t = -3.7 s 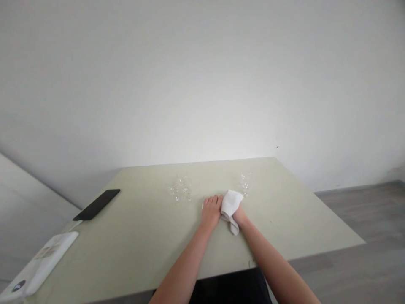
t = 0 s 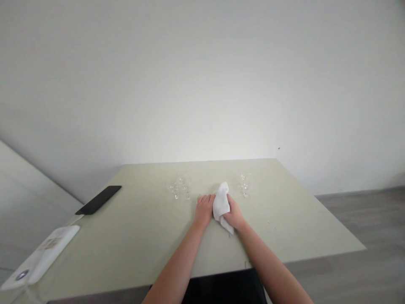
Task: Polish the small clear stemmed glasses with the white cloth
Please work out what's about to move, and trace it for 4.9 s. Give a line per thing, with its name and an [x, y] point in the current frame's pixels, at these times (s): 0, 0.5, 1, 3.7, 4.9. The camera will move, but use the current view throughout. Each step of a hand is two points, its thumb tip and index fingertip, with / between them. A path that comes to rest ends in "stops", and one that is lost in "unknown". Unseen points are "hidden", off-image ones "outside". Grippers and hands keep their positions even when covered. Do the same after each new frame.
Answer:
white cloth: [221, 205] [226, 210] [216, 204] [230, 208] [226, 214]
small clear stemmed glass: [211, 203] [214, 205] [210, 205] [217, 198] [214, 197]
right hand: [221, 209]/[219, 201] [224, 201]/[219, 199] [227, 204]/[217, 203] [221, 205]/[224, 203] [219, 208]/[218, 209]

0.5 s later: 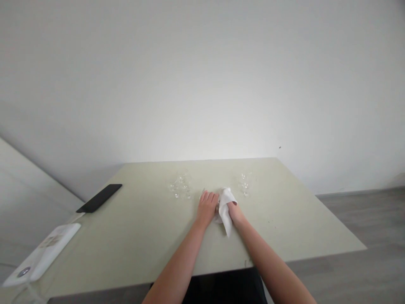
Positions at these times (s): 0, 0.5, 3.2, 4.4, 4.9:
white cloth: [226, 209] [216, 203] [230, 207] [226, 213] [226, 212]
right hand: [225, 200]/[220, 197] [227, 203]/[218, 202] [221, 204]/[224, 201] [219, 207]/[219, 207] unknown

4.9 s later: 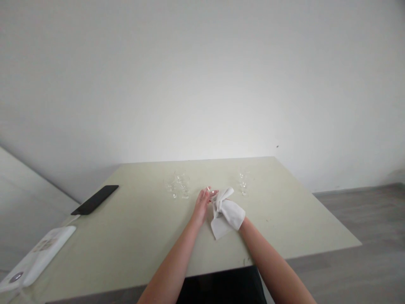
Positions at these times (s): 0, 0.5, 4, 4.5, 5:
small clear stemmed glass: [213, 196] [210, 196] [245, 197] stops
small clear stemmed glass: [184, 189] [184, 189] [184, 189] [188, 192] [193, 194]
left hand: [207, 192]/[211, 188] [213, 195]/[211, 190] [194, 195]/[185, 197] [196, 196]/[188, 190] [197, 197]/[196, 198]

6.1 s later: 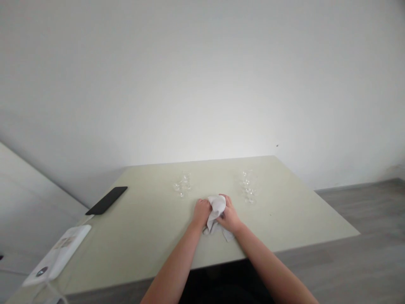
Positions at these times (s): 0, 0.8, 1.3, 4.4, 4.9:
white cloth: [216, 212] [220, 211] [224, 214] [227, 222] [227, 221]
left hand: [212, 205]/[213, 206] [212, 203]/[216, 199] [214, 203]/[217, 198] [213, 208]/[216, 204] [213, 207]/[217, 204]
right hand: [215, 216]/[212, 207] [219, 206]/[219, 198] [221, 203]/[221, 196] [217, 210]/[214, 209] [218, 210]/[215, 207]

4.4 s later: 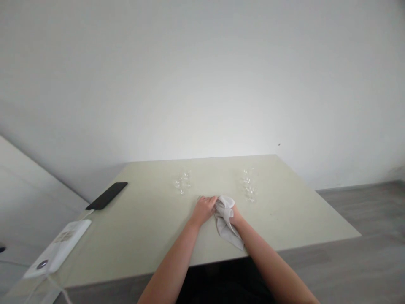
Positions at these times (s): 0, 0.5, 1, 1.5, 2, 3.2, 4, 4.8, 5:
white cloth: [227, 220] [227, 219] [229, 214] [222, 219] [221, 220] [221, 220] [222, 211] [222, 217] [221, 221]
small clear stemmed glass: [214, 206] [215, 206] [210, 200] [212, 195] [213, 194] [212, 196] [206, 192] [199, 190] [205, 193]
left hand: [213, 205]/[216, 202] [213, 205]/[217, 202] [215, 199]/[209, 192] [213, 196]/[211, 189] [213, 196]/[213, 190] [209, 195]/[214, 190] [204, 190]/[202, 184] [208, 192]/[196, 182] [213, 194]/[202, 181]
right hand: [217, 208]/[214, 206] [217, 208]/[215, 205] [224, 195]/[220, 194] [215, 206]/[212, 203] [215, 207]/[211, 202] [215, 209]/[212, 208] [223, 197]/[221, 196] [217, 206]/[214, 203] [214, 210]/[210, 208]

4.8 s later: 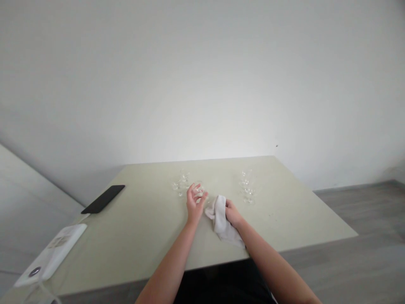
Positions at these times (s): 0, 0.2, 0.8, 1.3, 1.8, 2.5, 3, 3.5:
white cloth: [221, 219] [221, 223] [220, 232] [221, 234] [222, 234] [221, 227] [222, 213] [231, 209]
small clear stemmed glass: [198, 193] [204, 195] [219, 184] [232, 179] [236, 179] stops
left hand: [207, 194]/[195, 184] [212, 196]/[201, 183] [220, 201]/[222, 193] [231, 201]/[232, 189] [235, 206]/[235, 188] [226, 194]/[224, 184] [190, 195]/[179, 190] [190, 191]/[171, 188]
right hand: [216, 208]/[213, 205] [213, 212]/[209, 210] [215, 225]/[214, 225] [215, 230]/[212, 230] [216, 228]/[212, 229] [213, 210]/[210, 216] [229, 192]/[216, 199] [238, 189]/[230, 192]

